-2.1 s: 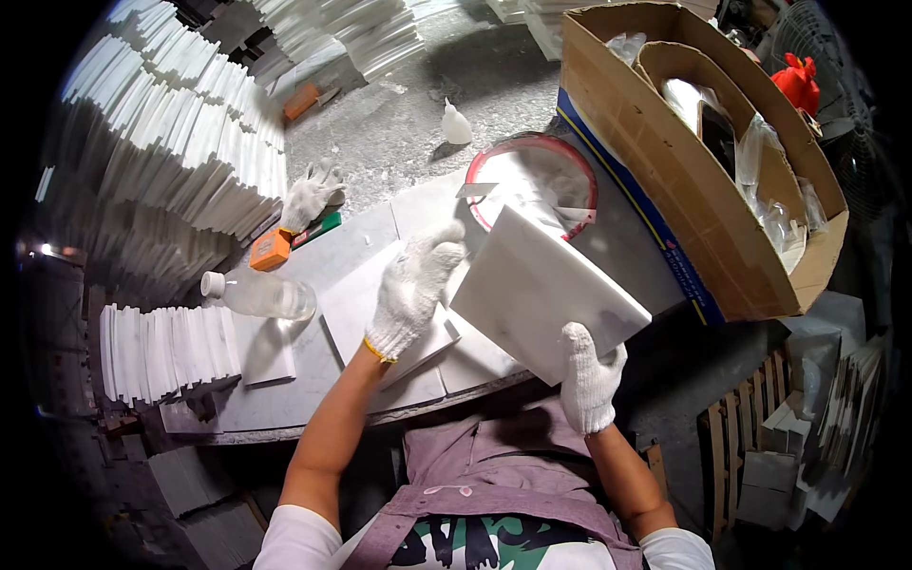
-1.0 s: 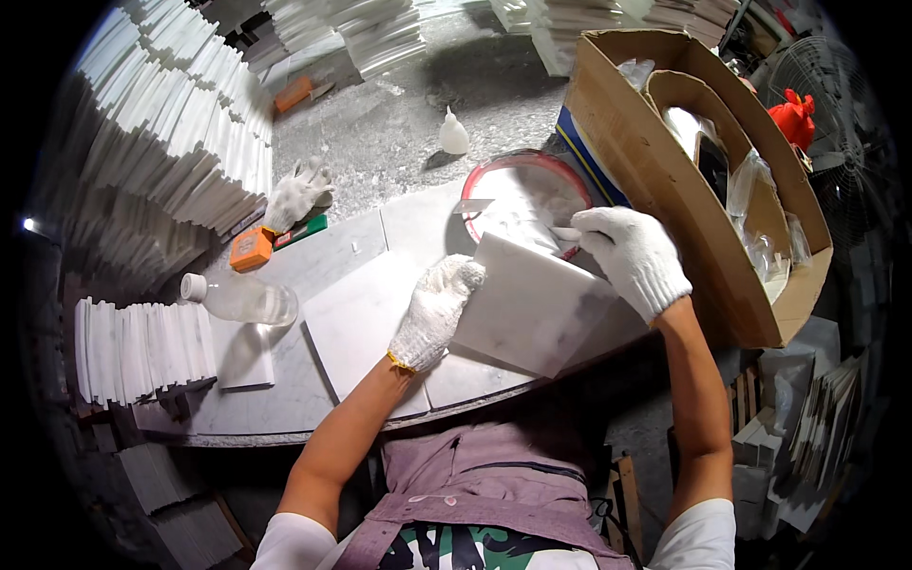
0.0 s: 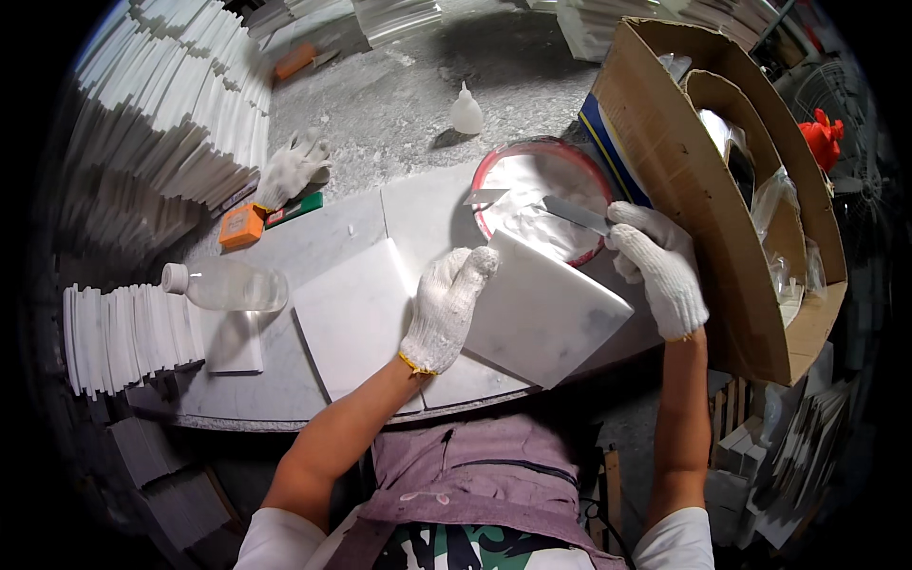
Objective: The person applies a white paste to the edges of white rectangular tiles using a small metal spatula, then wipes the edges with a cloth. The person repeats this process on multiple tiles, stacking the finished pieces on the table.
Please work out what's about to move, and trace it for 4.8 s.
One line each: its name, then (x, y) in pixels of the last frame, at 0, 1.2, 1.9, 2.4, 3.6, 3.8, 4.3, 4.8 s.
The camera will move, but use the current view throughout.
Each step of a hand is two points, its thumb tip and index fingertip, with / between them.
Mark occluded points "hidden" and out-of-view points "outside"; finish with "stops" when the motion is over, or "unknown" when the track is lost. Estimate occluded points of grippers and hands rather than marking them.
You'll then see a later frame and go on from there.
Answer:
flat metal spatula blade: (576, 215) (571, 249) (572, 248) (596, 233) (597, 253) stops
small squeeze bottle with nozzle: (466, 114) (466, 114) (466, 114) (466, 114) (466, 114) (466, 114) (477, 93) (680, 296)
left hand: (487, 251)/(486, 282) (490, 252)/(497, 253) (491, 251)/(497, 256) (489, 249)/(499, 254) (516, 238)/(510, 266) (520, 247)/(507, 278) (514, 255)/(504, 282) (511, 241)/(505, 274)
right hand: (620, 230)/(614, 213) (617, 272)/(615, 246) (616, 272)/(616, 248) (633, 257)/(634, 237) (502, 120)/(527, 95) (498, 131)/(512, 98) (486, 102)/(501, 94) (717, 303)/(726, 232)

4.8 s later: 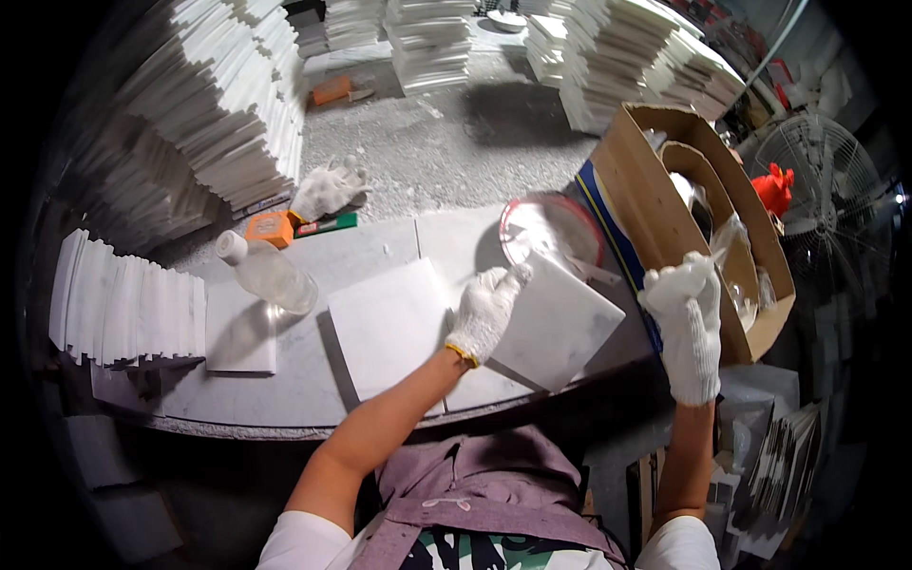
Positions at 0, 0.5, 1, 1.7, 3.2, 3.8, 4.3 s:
white square marble tile: (553, 322) (569, 380) (566, 387) (566, 388) (565, 385) (545, 370) (553, 366)
small squeeze bottle with nozzle: (660, 289) (653, 385) (625, 375) (622, 373) (668, 354) (642, 314) (634, 314)
left hand: (523, 270)/(513, 299) (551, 326)/(547, 344) (559, 331)/(543, 350) (558, 333)/(546, 352) (554, 329)/(543, 353) (528, 312)/(516, 325) (528, 303)/(525, 323)
right hand: (684, 297)/(686, 255) (665, 390)/(659, 356) (635, 371)/(630, 348) (631, 362)/(624, 345) (675, 357)/(658, 329) (622, 314)/(637, 301) (614, 316)/(641, 295)

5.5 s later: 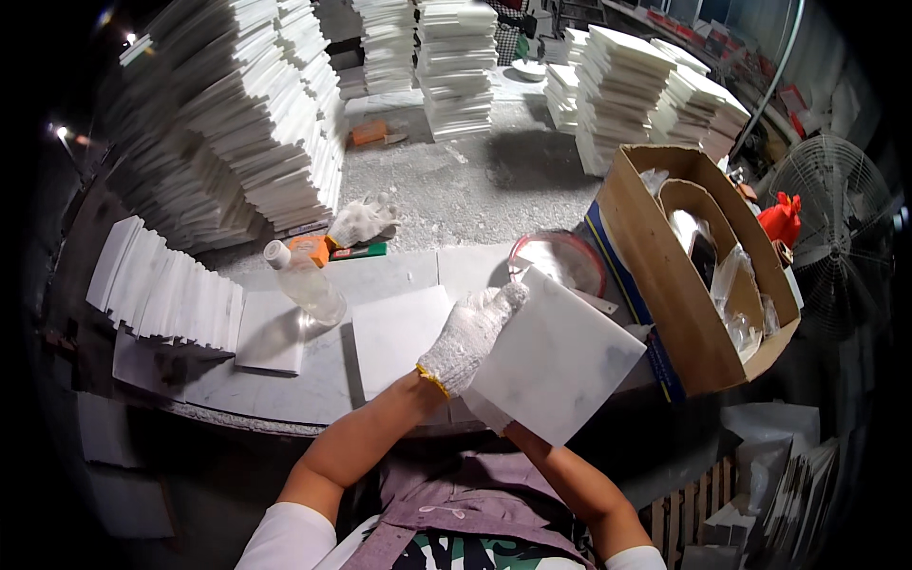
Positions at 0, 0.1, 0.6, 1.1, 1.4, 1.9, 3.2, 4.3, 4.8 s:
white square marble tile: (557, 356) (556, 357) (531, 361) (527, 366) (517, 359) (518, 361) (517, 361) hidden (517, 361)
flat metal spatula blade: (598, 304) (598, 304) (598, 304) (598, 304) (598, 304) (586, 298) (559, 313) (573, 298) (569, 296)
left hand: (521, 289)/(526, 312) (519, 291)/(521, 308) (492, 297)/(501, 313) (502, 310)/(504, 314) (496, 307)/(497, 313) stops
right hand: (456, 379)/(453, 363) (443, 386)/(439, 371) (501, 413)/(493, 402) (625, 360)/(639, 335) (604, 316)/(617, 287) (603, 305)/(605, 288) (589, 325)/(589, 315) (594, 316)/(599, 304) (589, 309)/(596, 296)

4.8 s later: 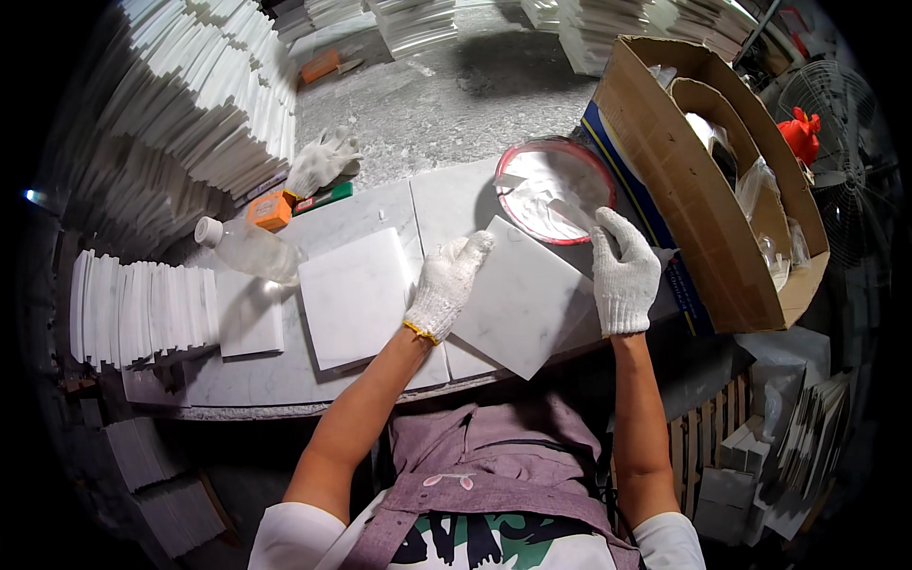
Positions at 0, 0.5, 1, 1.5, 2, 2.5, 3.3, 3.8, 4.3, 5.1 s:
white square marble tile: (519, 298) (519, 297) (520, 297) (521, 298) (527, 319) (532, 319) stops
flat metal spatula blade: (573, 217) (545, 233) (577, 226) (576, 233) stops
small squeeze bottle with nozzle: (664, 256) (664, 256) (664, 256) (664, 256) (652, 261) (644, 297) (583, 297) (582, 292) (582, 291) (669, 275)
left hand: (486, 236)/(490, 256) (484, 235)/(486, 261) (485, 239)/(486, 254) (480, 238)/(483, 255) (492, 256)/(493, 278) (503, 261)/(492, 289) (508, 262)/(496, 283) (508, 261)/(497, 285) (508, 261)/(498, 287) (512, 266)/(500, 280)
right hand: (597, 230)/(605, 214) (586, 241)/(582, 228) (608, 238)/(610, 223) (630, 273)/(650, 252) (644, 269)/(664, 259) (648, 305)/(662, 273) (597, 288)/(594, 262) (593, 283)/(589, 260) (592, 282)/(588, 260) (670, 286)/(666, 261)

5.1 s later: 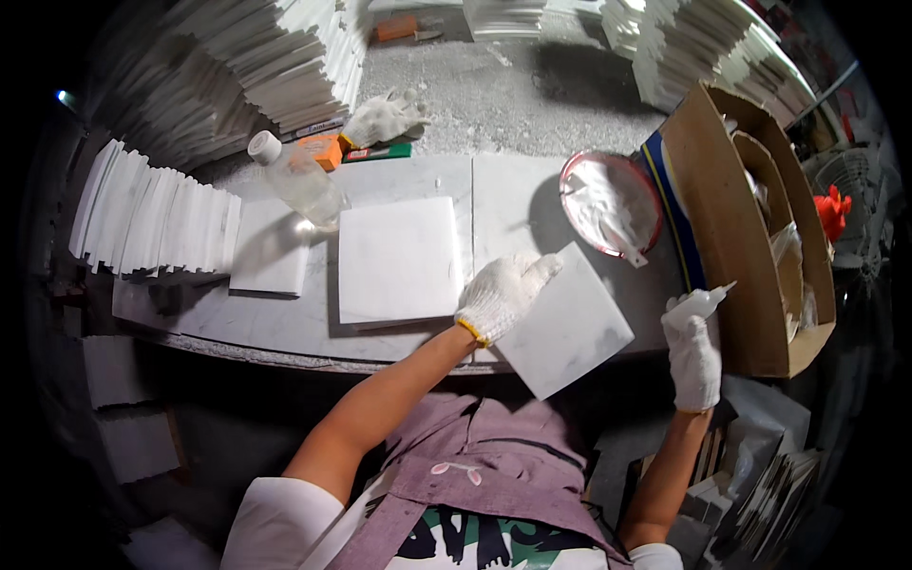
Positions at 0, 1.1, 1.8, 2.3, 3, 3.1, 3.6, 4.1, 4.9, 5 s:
white square marble tile: (564, 322) (558, 324) (555, 324) (539, 287) (500, 271) (503, 271) (515, 247) (542, 218) (562, 242) (504, 226)
flat metal spatula blade: (627, 248) (627, 248) (627, 248) (627, 248) (627, 248) (627, 248) (619, 240) (634, 224) (647, 257) (636, 255)
small squeeze bottle with nozzle: (694, 306) (674, 286) stops
left hand: (555, 264)/(535, 276) (549, 265)/(533, 275) (540, 263)/(525, 275) (444, 275)/(451, 258) (457, 275)/(459, 265) (456, 270)/(459, 261) (476, 239)/(480, 234) (526, 214)/(528, 216) (536, 278)/(544, 231) (491, 260)/(478, 226)
right hand: (693, 317)/(691, 294) (657, 331)/(692, 312) (603, 341)/(591, 341) (601, 329)/(589, 317) (621, 278)/(652, 249) (620, 262)/(639, 238) (629, 250)/(634, 239) (644, 247)/(648, 234) (651, 276)/(661, 260) (642, 273)/(653, 255)

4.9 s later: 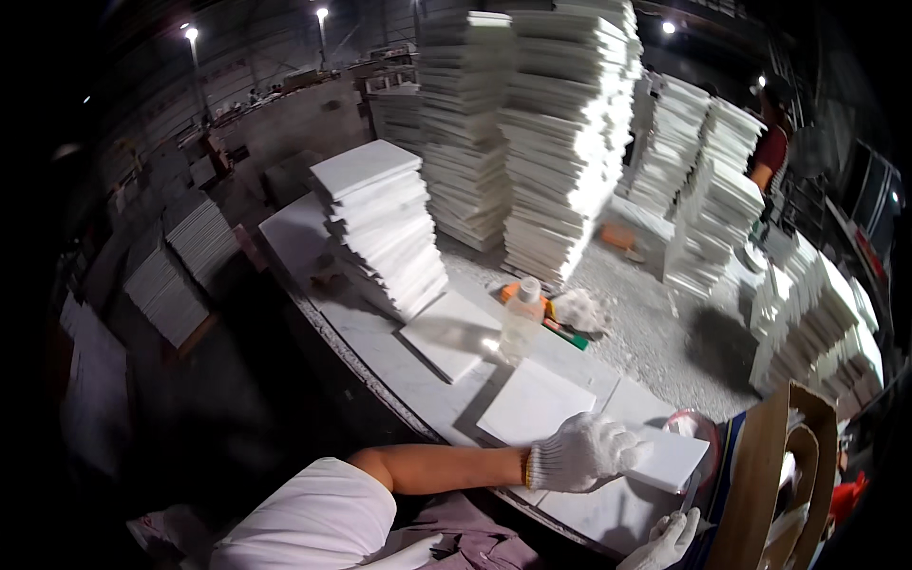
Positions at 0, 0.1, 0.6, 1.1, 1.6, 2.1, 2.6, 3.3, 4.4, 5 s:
white square marble tile: (653, 456) (627, 431) (548, 428) (548, 428) (542, 424) (540, 428) (550, 428) (540, 434) stops
flat metal spatula blade: (690, 493) (685, 487) (653, 478) (640, 469) (660, 484) (637, 468) (624, 426) (585, 409) (588, 410) (578, 415)
left hand: (625, 470)/(647, 445) (609, 446)/(611, 423) (540, 417)/(538, 417) (534, 415)/(538, 412) (529, 416)/(528, 409) (528, 414)/(525, 374) (567, 503)/(590, 472) (535, 494)/(556, 465) stops
right hand: (683, 510)/(696, 502) (680, 502)/(693, 495) (653, 497)/(664, 487) (638, 498)/(649, 486) (640, 503)/(644, 490) (629, 488)/(633, 478) (630, 453)/(632, 444) (602, 429)/(601, 418) (597, 446)/(601, 432) (596, 443)/(594, 430)

